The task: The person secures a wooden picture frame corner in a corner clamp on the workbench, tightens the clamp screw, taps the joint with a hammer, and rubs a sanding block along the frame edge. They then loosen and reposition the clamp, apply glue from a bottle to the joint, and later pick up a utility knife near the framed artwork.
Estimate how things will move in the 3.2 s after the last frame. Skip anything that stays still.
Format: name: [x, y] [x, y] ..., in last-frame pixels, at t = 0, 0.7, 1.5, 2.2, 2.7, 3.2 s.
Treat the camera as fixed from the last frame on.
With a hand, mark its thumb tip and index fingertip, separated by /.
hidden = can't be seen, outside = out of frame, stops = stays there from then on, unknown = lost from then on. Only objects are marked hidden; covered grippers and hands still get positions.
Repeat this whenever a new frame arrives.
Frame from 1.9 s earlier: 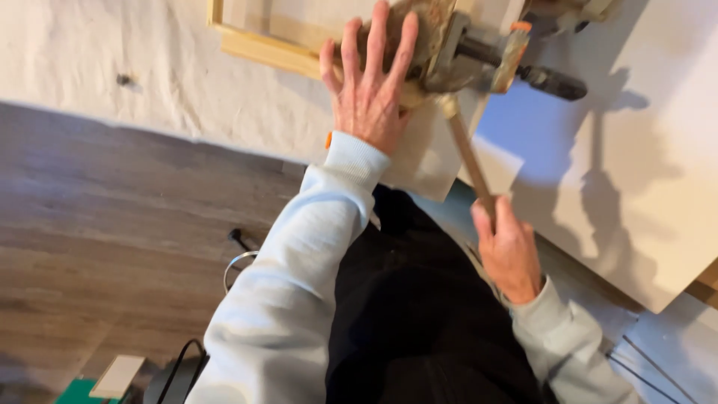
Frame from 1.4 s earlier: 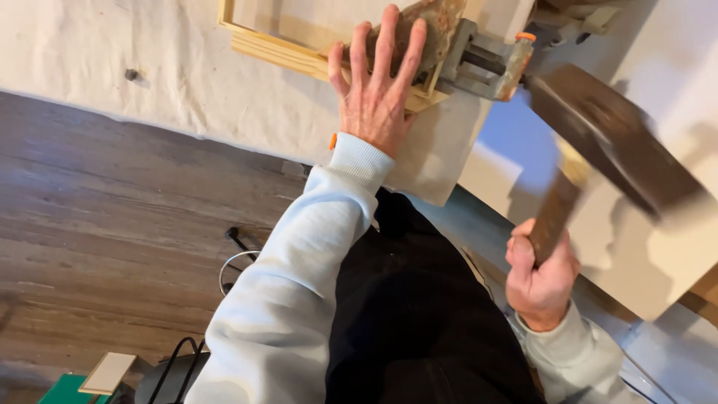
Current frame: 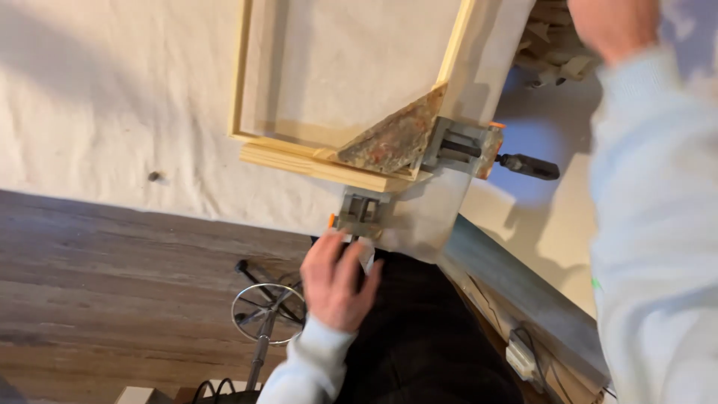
black clamp screw handle: [530, 167] [529, 176] [529, 167] [520, 160] [520, 153] [516, 154]
black clamp screw handle: [350, 256] [349, 274] [342, 286] [338, 287] [343, 294] hidden
left hand: [380, 258]/[366, 237] [361, 276]/[350, 294] [332, 277]/[356, 285] [346, 294]/[338, 283] [338, 270]/[307, 258] [377, 196]/[339, 150]

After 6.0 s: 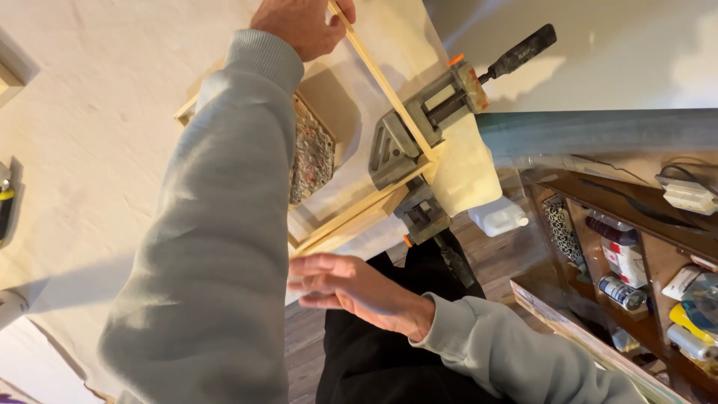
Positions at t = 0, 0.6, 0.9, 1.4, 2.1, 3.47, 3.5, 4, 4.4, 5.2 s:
light wooden picture frame: [309, 129] [285, 137] [266, 150] [264, 157] [272, 169] [253, 132] stops
paint-stained triangular block: [311, 151] [293, 155] [329, 167] [350, 171] [341, 199] [345, 144] stops
short mitered wooden strip: [353, 224] [353, 224] [353, 224] [353, 224] [329, 237] [332, 225] [330, 223] [352, 200] [358, 193] [354, 200]
black clamp screw handle: [458, 265] [458, 265] [458, 265] [458, 265] [458, 265] [458, 265] [458, 265] [409, 274] stops
right hand: [311, 279]/[293, 263] [376, 78]/[383, 56] [342, 92]/[348, 67] [337, 94]/[335, 71] [372, 220]/[305, 196] [451, 193]/[447, 180] [451, 206]/[448, 193] [411, 288]/[410, 256] [423, 227]/[425, 205] [388, 174]/[387, 151]

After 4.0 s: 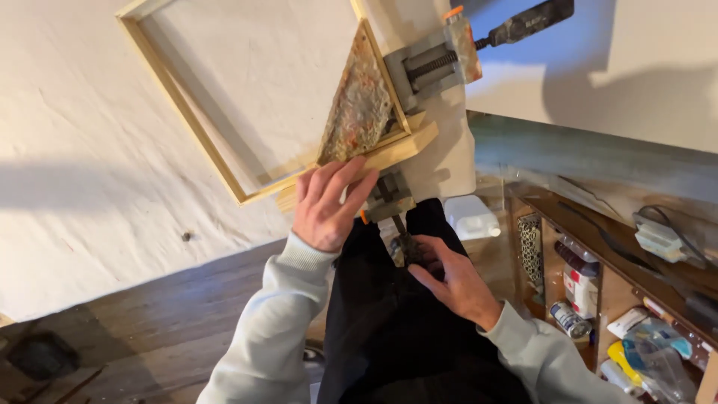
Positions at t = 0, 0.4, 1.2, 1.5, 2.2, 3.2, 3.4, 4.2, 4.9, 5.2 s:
short mitered wooden strip: [365, 165] [371, 160] [362, 167] [376, 158] [381, 161] [381, 159] [380, 160] [380, 159] [377, 172] [365, 208]
black clamp screw handle: [415, 254] [421, 253] [421, 253] [421, 253] [423, 261] [414, 259] [414, 260] [415, 262] [414, 251] [402, 295]
left hand: [349, 195]/[371, 167] [344, 180]/[348, 151] [310, 169]/[321, 133] [394, 184]/[406, 161] [394, 181]/[407, 170] [396, 182]/[408, 168] [396, 180]/[409, 168] [394, 181]/[407, 167] [396, 186]/[408, 174] [417, 210]/[419, 169]
right hand: [414, 268]/[418, 235] [445, 209]/[452, 185] [421, 144]/[426, 117] [451, 190]/[463, 175] [417, 269]/[422, 249] [423, 258]/[410, 265] [421, 253]/[405, 270] [421, 259]/[404, 268] [392, 247]/[398, 257] [452, 169]/[439, 147]

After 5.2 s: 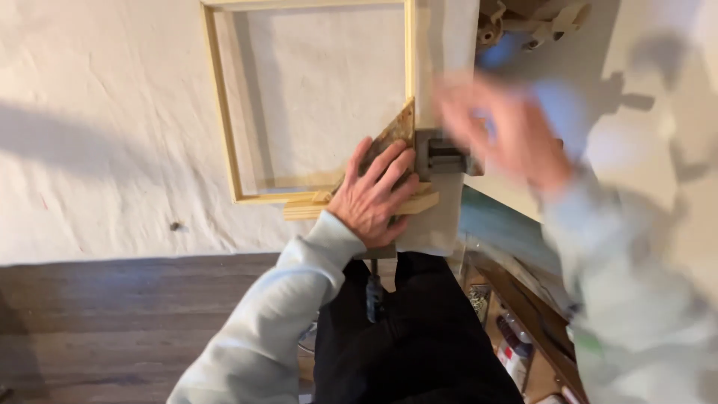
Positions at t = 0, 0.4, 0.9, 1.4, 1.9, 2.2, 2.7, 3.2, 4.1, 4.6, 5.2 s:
short mitered wooden strip: [359, 206] [359, 206] [359, 206] [359, 206] [359, 206] [359, 206] [359, 206] [359, 206] [426, 169] [434, 163] [371, 166]
black clamp screw handle: [571, 62] [571, 62] [528, 139] [535, 138] [532, 141] [526, 139] [520, 139] [533, 112] [573, 112] [573, 112] hidden
black clamp screw handle: [375, 297] [375, 297] [375, 297] [375, 297] [375, 297] [375, 297] [375, 297] [375, 297] [392, 268] hidden hidden
left hand: [401, 213]/[412, 174] [401, 219]/[403, 188] [395, 208]/[395, 189] [395, 208]/[397, 187] [396, 208]/[399, 185] [398, 207]/[397, 187] [392, 210]/[394, 188] [398, 200]/[400, 176] [412, 178]/[425, 145] [419, 180]/[446, 137] [305, 157]/[312, 148]

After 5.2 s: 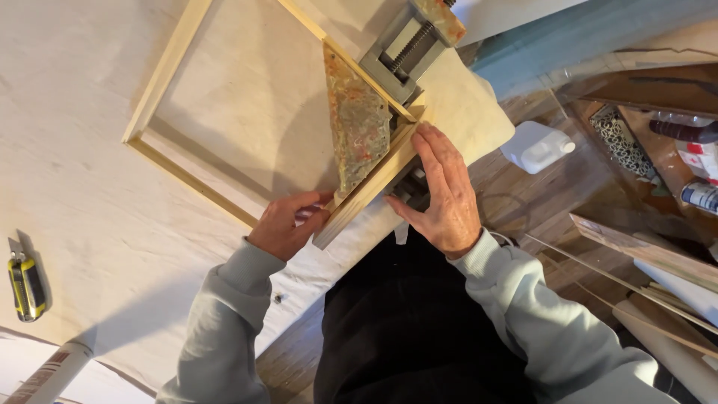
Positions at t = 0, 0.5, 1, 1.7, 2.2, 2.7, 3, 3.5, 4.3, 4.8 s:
short mitered wooden strip: [370, 185] [363, 184] [362, 186] [360, 187] [357, 184] [355, 181] [354, 181] [358, 180] [364, 175] [371, 174]
left hand: [324, 212]/[329, 196] [322, 209]/[327, 190] [321, 209]/[327, 190] [321, 209]/[326, 193] [318, 207]/[323, 190] [318, 208]/[323, 190] [318, 206]/[323, 189] [316, 209]/[322, 191] [299, 218]/[299, 203] [307, 217]/[308, 202]
right hand: [392, 201]/[420, 129] [389, 198]/[403, 145] [387, 198]/[400, 145] [406, 126]/[420, 106] [401, 126]/[414, 112] [402, 136]/[417, 117] [401, 137]/[415, 113] [409, 123]/[420, 118] [439, 130]/[441, 106] [437, 148]/[449, 114]

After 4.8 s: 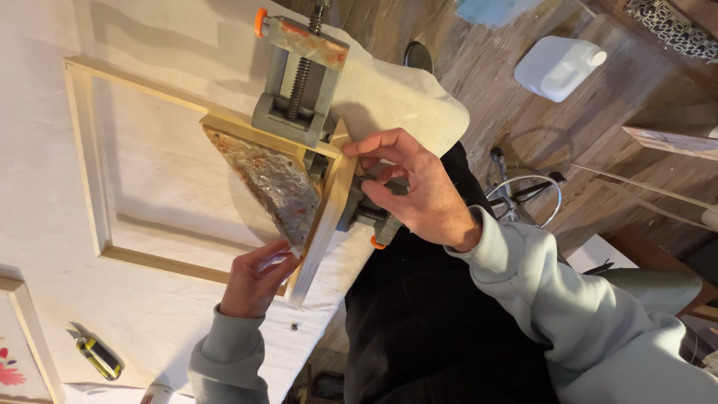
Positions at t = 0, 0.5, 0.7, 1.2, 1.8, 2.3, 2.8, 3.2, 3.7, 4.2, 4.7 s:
short mitered wooden strip: [325, 219] [326, 220] [331, 218] [328, 225] [329, 222] [330, 225] [328, 227] [330, 225] [332, 222] [391, 220] [391, 220]
black clamp screw handle: hidden hidden hidden hidden [441, 241] [444, 242] [443, 246] [446, 248] [443, 245] [463, 278] hidden
left hand: [295, 262]/[296, 244] [294, 265]/[292, 246] [293, 264]/[294, 243] [296, 261]/[297, 241] [296, 264]/[296, 244] [296, 265]/[296, 245] [294, 268]/[294, 246] [294, 266]/[294, 245] [296, 261]/[297, 243] [398, 287]/[378, 281] [470, 259]/[431, 254]
right hand: [366, 188]/[364, 152] [359, 224]/[366, 163] [354, 220]/[365, 164] [331, 217]/[348, 160] [436, 251]/[440, 224] [447, 234]/[435, 227] [444, 244]/[433, 231] [451, 244]/[437, 233] [450, 231]/[442, 252] [407, 176]/[438, 160] [427, 183]/[433, 171]

